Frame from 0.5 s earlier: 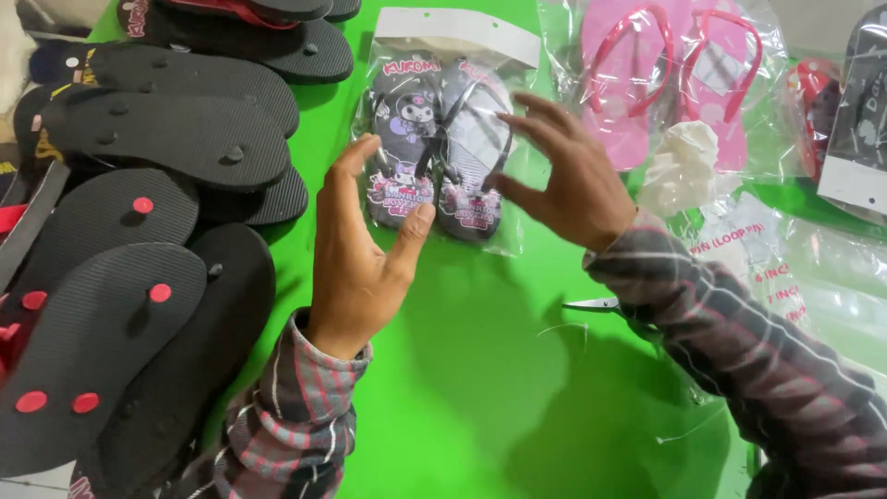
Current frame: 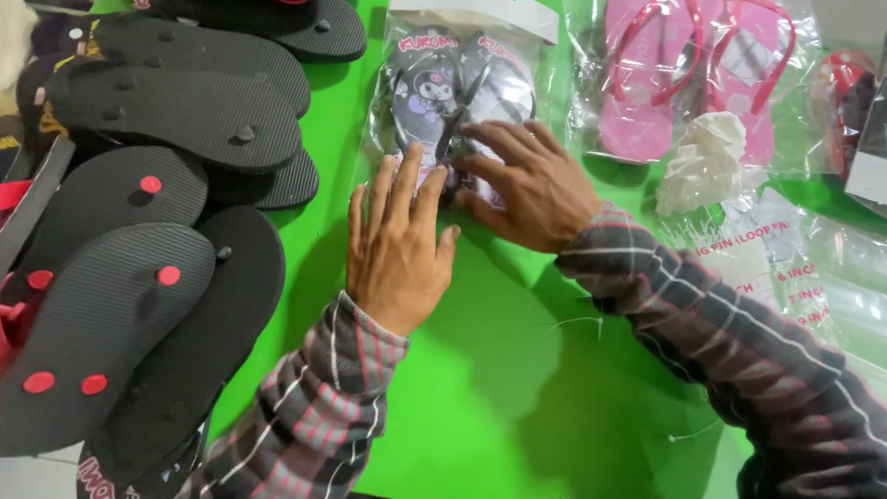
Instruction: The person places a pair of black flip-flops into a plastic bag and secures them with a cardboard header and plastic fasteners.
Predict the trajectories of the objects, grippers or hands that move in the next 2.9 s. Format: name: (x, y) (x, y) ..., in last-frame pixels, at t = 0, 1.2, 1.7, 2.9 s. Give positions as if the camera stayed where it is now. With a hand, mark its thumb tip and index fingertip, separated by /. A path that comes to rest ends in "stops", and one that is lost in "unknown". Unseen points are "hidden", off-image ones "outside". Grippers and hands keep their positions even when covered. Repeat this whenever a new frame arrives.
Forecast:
bagged black cartoon flip-flops with cardboard header: (455, 114) (469, 127) (465, 122) (470, 105)
left hand: (457, 229)/(442, 167) (454, 216)/(429, 158) (461, 215)/(463, 164) (445, 205)/(424, 144)
right hand: (457, 195)/(449, 153) (449, 83)/(481, 86) (447, 81)/(490, 87) (468, 202)/(446, 151)

